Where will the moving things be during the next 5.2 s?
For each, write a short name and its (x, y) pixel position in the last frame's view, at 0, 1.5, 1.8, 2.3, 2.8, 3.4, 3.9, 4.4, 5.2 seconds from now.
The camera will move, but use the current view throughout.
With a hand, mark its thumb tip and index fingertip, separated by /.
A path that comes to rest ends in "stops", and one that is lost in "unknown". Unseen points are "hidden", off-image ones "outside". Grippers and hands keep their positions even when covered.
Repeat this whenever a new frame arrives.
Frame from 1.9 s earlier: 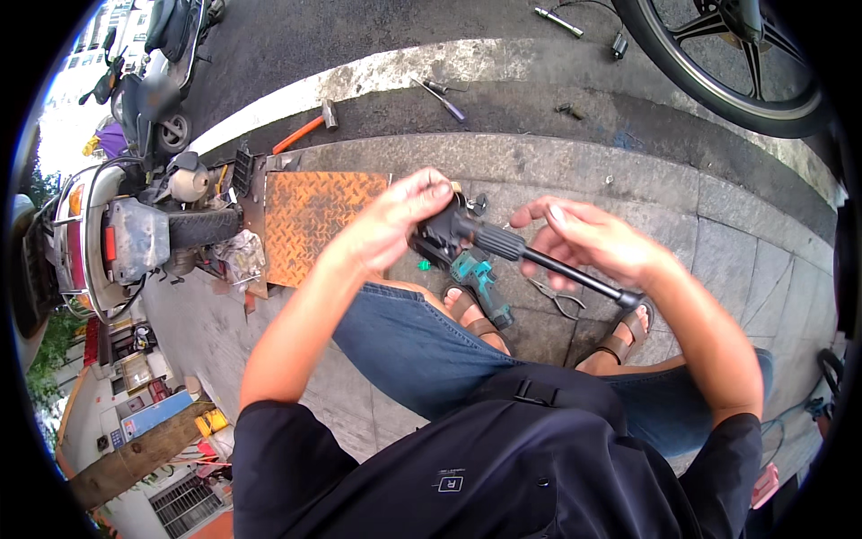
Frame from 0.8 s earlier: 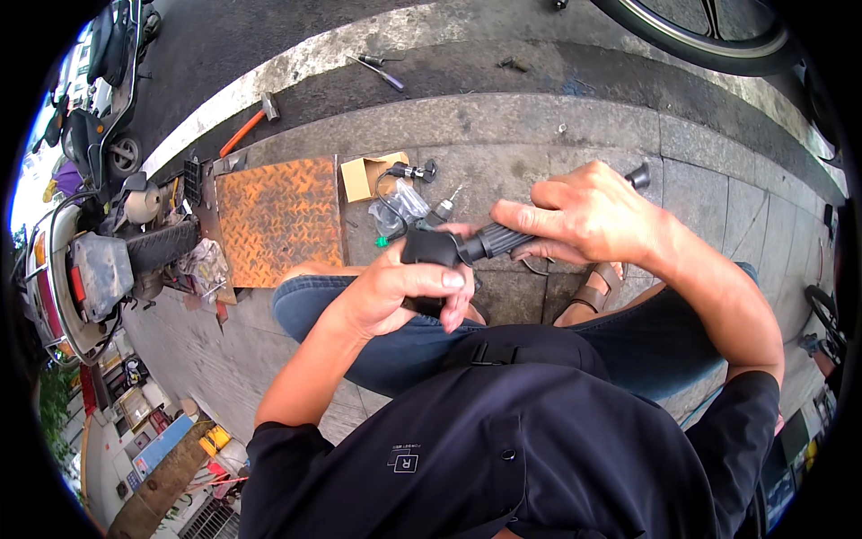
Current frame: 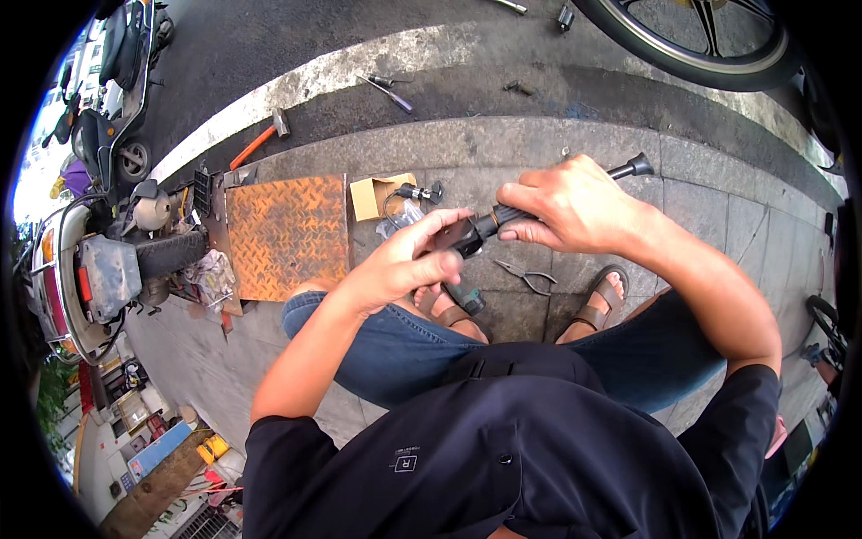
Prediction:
black kickstand with ribbed collar: (519, 210) (514, 243) (512, 316) (503, 352) (492, 334) (499, 313) (494, 306) stops
left hand: (454, 248)/(473, 223) (442, 281)/(441, 237) (416, 361)/(459, 306) (443, 313)/(463, 340) (453, 310)/(455, 327) (451, 265)/(461, 309) (436, 262)/(443, 276) (429, 265)/(438, 268) (431, 264)/(439, 266)
right hand: (513, 240)/(521, 202) (603, 248)/(593, 239) (596, 312)/(593, 301) (585, 349)/(581, 337) (560, 343)/(560, 338) (562, 317)/(572, 308) (560, 308)/(570, 291) (555, 314)/(566, 296) (556, 316)/(570, 301)

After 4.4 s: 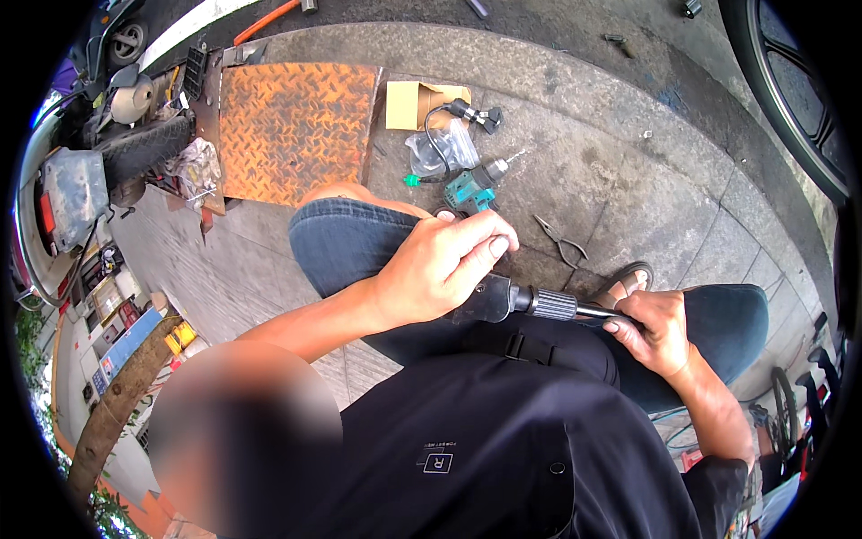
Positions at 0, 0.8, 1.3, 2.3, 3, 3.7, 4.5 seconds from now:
black kickstand with ribbed collar: (550, 305) (551, 300) (550, 302) (550, 301) (546, 292) (547, 283) (551, 285)
left hand: (500, 244)/(504, 245) (499, 238)/(504, 240) (504, 243)/(502, 249) (502, 243)/(502, 248) (504, 239)/(502, 246) (513, 235)/(504, 248) (513, 231)/(505, 247)
right hand: (604, 329)/(621, 315) (603, 329)/(620, 318) (602, 330)/(618, 317) (601, 330)/(614, 316) (599, 321)/(614, 314) (601, 309)/(621, 316) (605, 310)/(626, 319)

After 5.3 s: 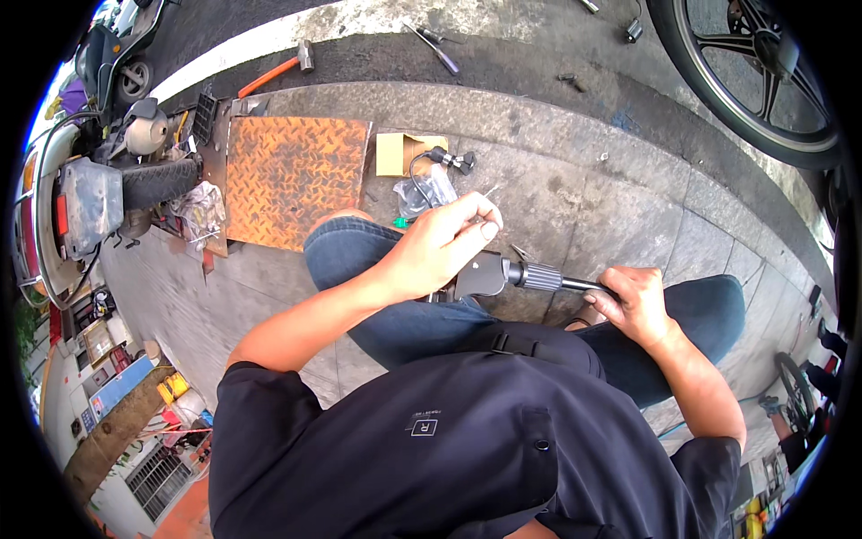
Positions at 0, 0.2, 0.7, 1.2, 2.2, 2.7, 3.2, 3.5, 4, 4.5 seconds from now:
black kickstand with ribbed collar: (539, 276) (539, 268) (543, 230) (548, 119) (354, 67) (277, 126) (272, 134) (274, 136) (271, 135) (276, 127)
hammer with orange handle: (279, 70) (279, 70) (279, 70) (279, 70) (279, 70) (279, 70) (279, 70) (279, 71) (363, 31) (568, 155)
left hand: (491, 230)/(490, 230) (494, 227)/(492, 232) (482, 197)/(479, 194) (457, 104)/(447, 104) (315, 109)/(330, 99) (280, 153)/(277, 149) (275, 158)/(270, 157) (274, 160)/(269, 159) (271, 160)/(267, 158) (275, 152)/(269, 151)
right hand: (585, 299)/(611, 292) (589, 290)/(615, 283) (610, 242)/(626, 210) (470, 175)/(479, 156) (336, 119)/(359, 117) (342, 109)/(355, 102) (337, 63)/(335, 54) (307, 72)/(300, 58) (383, 56)/(395, 48) (593, 177)/(600, 176)

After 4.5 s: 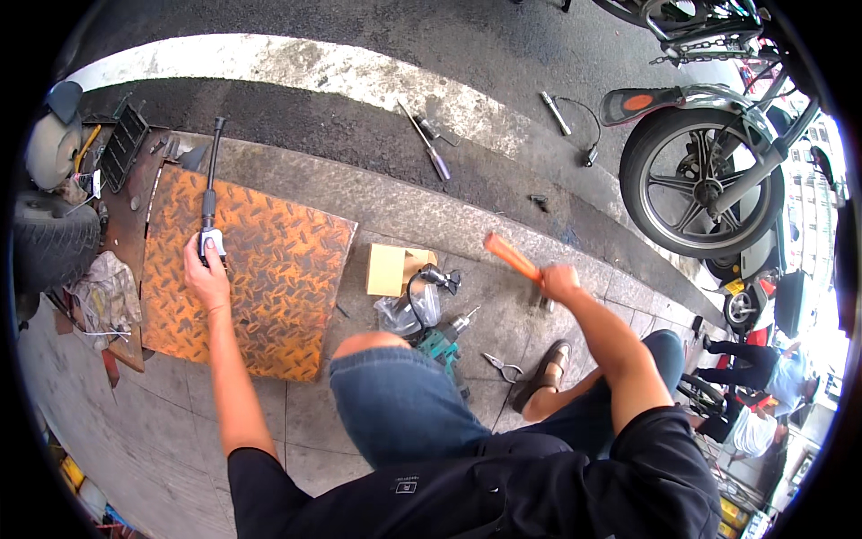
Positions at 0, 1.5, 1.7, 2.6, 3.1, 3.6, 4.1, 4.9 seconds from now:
black kickstand with ribbed collar: (209, 201) (580, 420) (579, 422) (566, 423) (567, 412) (594, 342) (571, 249) (535, 219)
hammer with orange handle: (524, 267) (516, 302) stops
left hand: (207, 240)/(196, 234) (552, 470)/(529, 446) (555, 470)/(528, 447) (542, 474)/(518, 454) (546, 450)/(526, 442) (568, 388)/(553, 369) (558, 270)/(543, 260) (527, 243)/(516, 238)
right hand: (539, 283)/(542, 280) (617, 399)/(611, 388) (612, 403)/(607, 394) (597, 403)/(595, 393) (595, 393)/(590, 385) (619, 325)/(623, 291) (558, 250)/(545, 243) (528, 232)/(523, 224)

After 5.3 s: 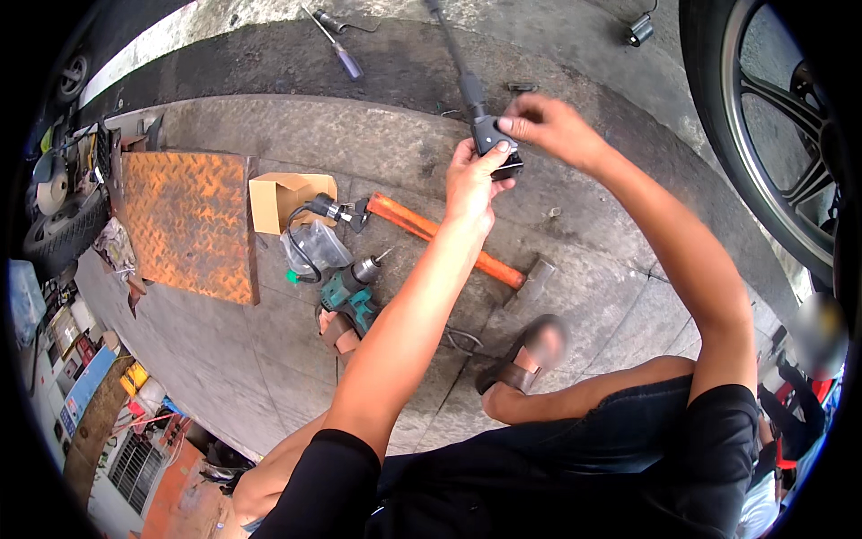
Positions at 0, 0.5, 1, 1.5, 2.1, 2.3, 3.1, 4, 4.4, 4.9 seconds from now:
black kickstand with ribbed collar: (471, 92) (472, 106) (475, 160) (473, 168) (468, 172) (467, 166) (474, 174) (483, 169) (483, 174) (485, 180)
hammer with orange handle: (471, 253) (471, 253) (471, 253) (471, 253) (471, 253) (471, 253) (471, 253) (488, 275) (642, 290) (619, 303)
left hand: (503, 143)/(493, 140) (506, 153)/(508, 149) (534, 146)/(533, 144) (513, 150)/(527, 148) (497, 154)/(520, 160) (501, 156)/(491, 150) (497, 151)/(485, 133) (509, 146)/(495, 124) (509, 149)/(497, 129) (509, 147)/(490, 123)
right hand: (499, 126)/(509, 122) (512, 136)/(515, 140) (515, 139)/(506, 133) (513, 140)/(503, 136) (506, 144)/(494, 137) (505, 140)/(494, 132) (519, 130)/(523, 114) (502, 282)/(496, 273) (623, 303)/(617, 273) (613, 288)/(608, 283)

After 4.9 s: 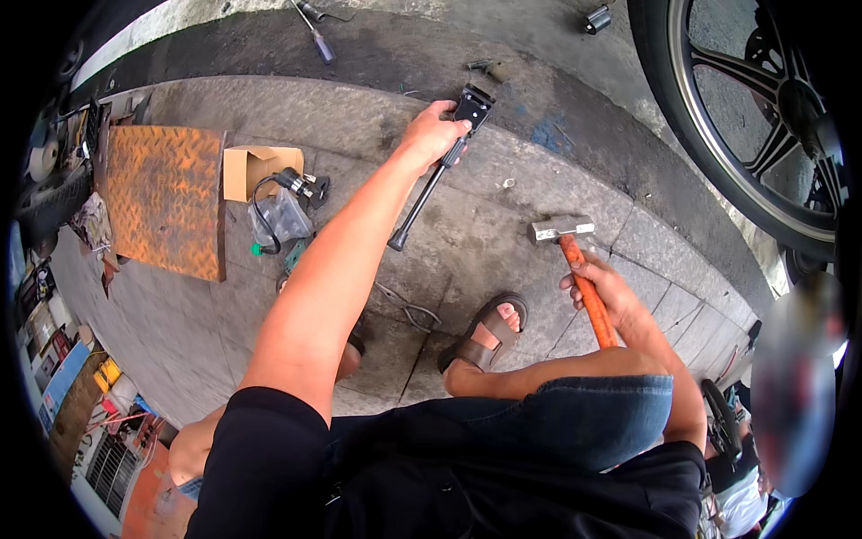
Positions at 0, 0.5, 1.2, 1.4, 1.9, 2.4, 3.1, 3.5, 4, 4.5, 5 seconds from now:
black kickstand with ribbed collar: (447, 156) (450, 161) (451, 152) (454, 156) (452, 160) (456, 159) (451, 165) (456, 220) (471, 242) (467, 240) (455, 233)
hammer with orange handle: (582, 276) (519, 126) (539, 123) (548, 132) (544, 153) (544, 146) (575, 257) (593, 321) stops
left hand: (470, 123)/(454, 105) (469, 128)/(454, 112) (469, 125)/(452, 106) (468, 127)/(449, 107) (469, 126)/(447, 106) (472, 124)/(450, 103) (470, 138)/(460, 118) (481, 217)/(498, 189) (510, 265)/(500, 202) (497, 260)/(489, 188) (489, 256)/(477, 184)
right hand: (575, 260)/(571, 258) (512, 137)/(504, 82) (522, 127)/(528, 73) (528, 134)/(534, 83) (530, 156)/(539, 103) (530, 149)/(539, 101) (563, 244)/(569, 218) (580, 200)/(551, 176) (607, 196)/(536, 192) (591, 193)/(526, 198) (573, 186)/(510, 190)

